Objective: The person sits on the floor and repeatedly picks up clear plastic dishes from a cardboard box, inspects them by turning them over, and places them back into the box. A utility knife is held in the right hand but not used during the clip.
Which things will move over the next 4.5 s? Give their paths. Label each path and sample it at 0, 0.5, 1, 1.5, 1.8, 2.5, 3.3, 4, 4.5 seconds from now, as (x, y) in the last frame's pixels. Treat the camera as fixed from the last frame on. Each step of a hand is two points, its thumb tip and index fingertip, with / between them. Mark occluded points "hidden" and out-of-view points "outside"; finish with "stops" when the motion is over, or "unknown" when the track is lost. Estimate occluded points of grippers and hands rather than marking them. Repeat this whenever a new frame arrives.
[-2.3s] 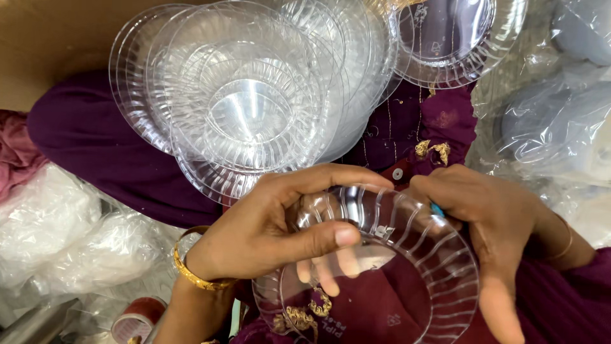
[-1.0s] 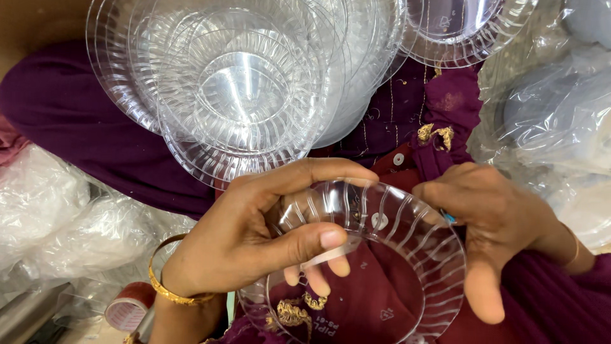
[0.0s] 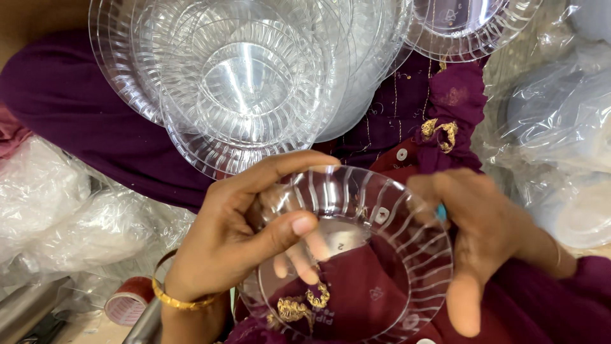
blue utility knife: (441, 211) (441, 208) (442, 213) (435, 218) (430, 222) (439, 221) (431, 256) (434, 242) (430, 271)
clear plastic plate: (344, 256) (347, 256) (349, 253) (340, 252) (336, 255) (341, 256) (331, 255) (337, 258) (332, 256)
left hand: (309, 213)/(330, 158) (316, 215)/(337, 159) (316, 213)/(337, 157) (310, 215)/(327, 160) (301, 220)/(316, 162) (293, 218)/(309, 162) (277, 220)/(288, 163) (274, 223)/(286, 165) (258, 219)/(262, 160)
right hand: (470, 326)/(422, 202) (485, 330)/(444, 210) (490, 336)/(436, 216) (476, 320)/(428, 222) (465, 315)/(417, 202) (479, 338)/(434, 219) (435, 320)/(413, 240) (440, 333)/(412, 217) (426, 317)/(409, 246)

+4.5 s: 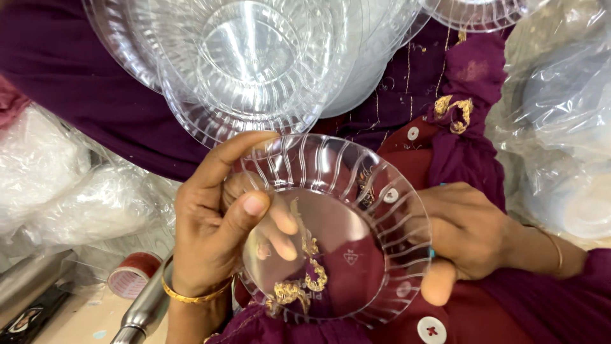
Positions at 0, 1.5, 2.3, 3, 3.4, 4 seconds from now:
blue utility knife: (432, 252) (483, 141) (563, 112) (557, 140) (553, 164) (572, 163)
clear plastic plate: (331, 232) (331, 224) (440, 226) (418, 233) (404, 236) (402, 239)
left hand: (256, 191)/(261, 132) (304, 124)/(334, 99) (545, 138)/(498, 172) (513, 143)/(480, 186) (490, 150)/(465, 184) (484, 142)/(447, 181)
right hand: (425, 297)/(411, 227) (507, 141)/(474, 108) outside/(530, 125) outside/(514, 153) (601, 273)/(520, 155) (579, 281)/(527, 163)

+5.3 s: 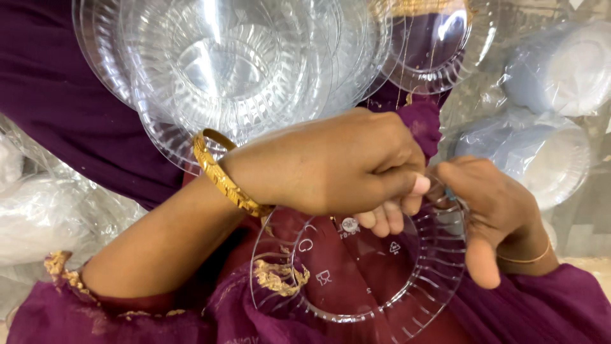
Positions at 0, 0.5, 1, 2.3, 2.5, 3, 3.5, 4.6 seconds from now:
blue utility knife: (458, 203) (472, 171) (474, 141) (545, 144) (526, 148) (502, 127) (459, 121) (446, 63)
clear plastic plate: (358, 256) (353, 199) (357, 22) (494, 25) (483, 14) (438, 0) outside (167, 31)
clear plastic plate: (432, 32) (432, 32) (432, 32) (432, 32) (432, 32) (432, 32) (432, 32) (407, 48)
left hand: (425, 179)/(401, 211) (380, 119)/(375, 58) (348, 112)/(372, 55) (437, 128)/(476, 77) (436, 122)/(471, 63) (420, 95)/(447, 33) (424, 92)/(448, 19) (160, 84)/(119, 20)
right hand: (490, 285)/(438, 181) (446, 170)/(433, 153) (509, 121)/(487, 82) (500, 150)/(517, 141) (485, 189)/(502, 135) (443, 188)/(481, 105) (418, 130)/(450, 95) (406, 60)/(434, 61)

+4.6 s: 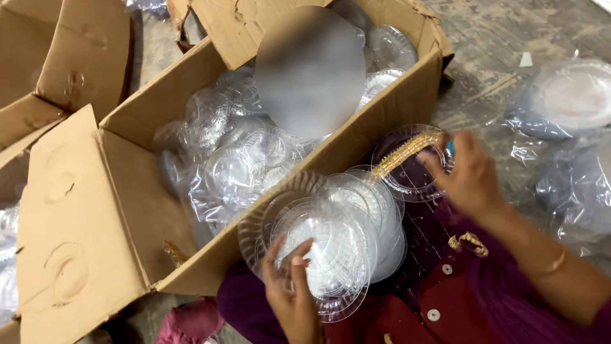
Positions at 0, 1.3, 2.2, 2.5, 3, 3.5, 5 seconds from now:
blue utility knife: (450, 150) (456, 184) (437, 195) (439, 178) (426, 144) (443, 151) (386, 175)
clear plastic plate: (296, 229) (317, 254) hidden hidden hidden hidden hidden
clear plastic plate: (412, 162) (352, 183) hidden hidden hidden hidden hidden
clear plastic plate: hidden hidden (258, 139) (264, 133) (362, 137) (367, 160) (312, 166)
left hand: (301, 255)/(277, 236) (327, 245)/(314, 248) (257, 136)/(243, 140) (274, 130)/(260, 131) (317, 181)/(341, 170) (369, 240)/(375, 211) (315, 192)/(315, 176)
right hand: (423, 165)/(442, 153) (430, 173)/(416, 168) (420, 208)/(421, 205) (423, 186)/(422, 184) (403, 130)/(389, 127) (417, 139)/(401, 136) (383, 183)/(386, 171)

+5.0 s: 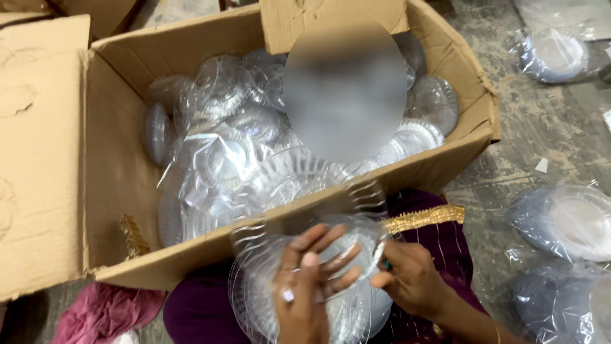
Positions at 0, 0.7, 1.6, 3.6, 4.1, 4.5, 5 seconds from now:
blue utility knife: (386, 265) (442, 88) (515, 200) (353, 110) (357, 99) (387, 94) (368, 127)
clear plastic plate: (310, 222) (293, 267) hidden hidden hidden hidden hidden
clear plastic plate: (430, 105) (422, 104) (335, 192) hidden hidden hidden hidden
clear plastic plate: hidden (424, 108) (456, 142) hidden hidden hidden hidden
clear plastic plate: hidden hidden hidden hidden hidden (335, 86) (314, 140)
clear plastic plate: hidden hidden hidden hidden hidden (335, 86) (319, 139)
clear plastic plate: hidden hidden hidden hidden hidden (335, 86) (319, 139)
clear plastic plate: hidden hidden hidden hidden hidden (335, 86) (319, 139)
left hand: (305, 255)/(310, 233) (286, 260)/(280, 237) (294, 215)/(291, 189) unknown
right hand: (383, 278)/(385, 255) (430, 106)/(445, 89) (495, 179)/(493, 168) (330, 126)/(328, 128) (330, 113)/(346, 100) (353, 67)/(355, 64) (336, 115)/(336, 107)

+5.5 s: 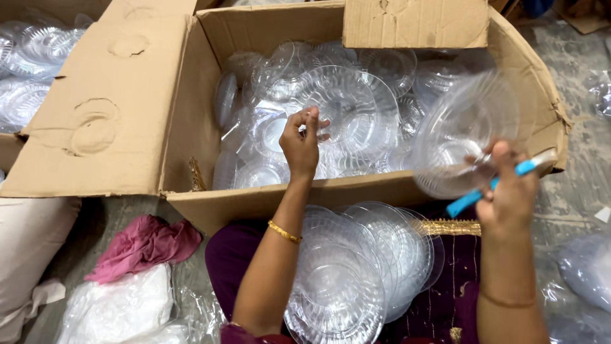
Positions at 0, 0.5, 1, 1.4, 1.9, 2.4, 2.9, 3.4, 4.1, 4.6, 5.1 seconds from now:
blue utility knife: (501, 182) (463, 256) (489, 281) (491, 287) (545, 304) (558, 311) (565, 311) (574, 340) (531, 317) (544, 323) (467, 313)
clear plastic plate: (346, 113) (357, 220) (357, 258) (363, 261) (325, 246) (333, 249) (323, 304) hidden hidden hidden hidden
clear plastic plate: (468, 136) (394, 231) (419, 259) (429, 267) (500, 228) (514, 224) (472, 255) (378, 248) hidden hidden hidden
clear plastic plate: (468, 136) (404, 239) (422, 269) (430, 279) (527, 246) (540, 253) (493, 278) (554, 267) (407, 273) (229, 236) (325, 240)
clear plastic plate: (468, 136) (404, 239) (422, 269) (430, 279) (530, 246) (543, 254) (496, 278) (562, 263) (435, 259) (436, 250) (372, 281)
left hand: (316, 111)/(321, 119) (327, 228)/(341, 229) (326, 268)/(334, 254) (332, 271)/(339, 256) (271, 263)/(239, 223) (278, 263)/(262, 224) (322, 273)/(321, 234) (311, 268)/(320, 238) (355, 284)/(361, 254) (197, 281)/(198, 252) (278, 275)/(279, 243)
right hand: (501, 146)/(499, 144) (443, 227)/(440, 223) (462, 252)/(458, 247) (465, 259)/(461, 252) (562, 253)/(560, 252) (568, 255)/(563, 259) (543, 275)/(544, 277) outside/(602, 285) (499, 276)/(491, 263) (518, 281)/(507, 268) (444, 283)/(422, 264)

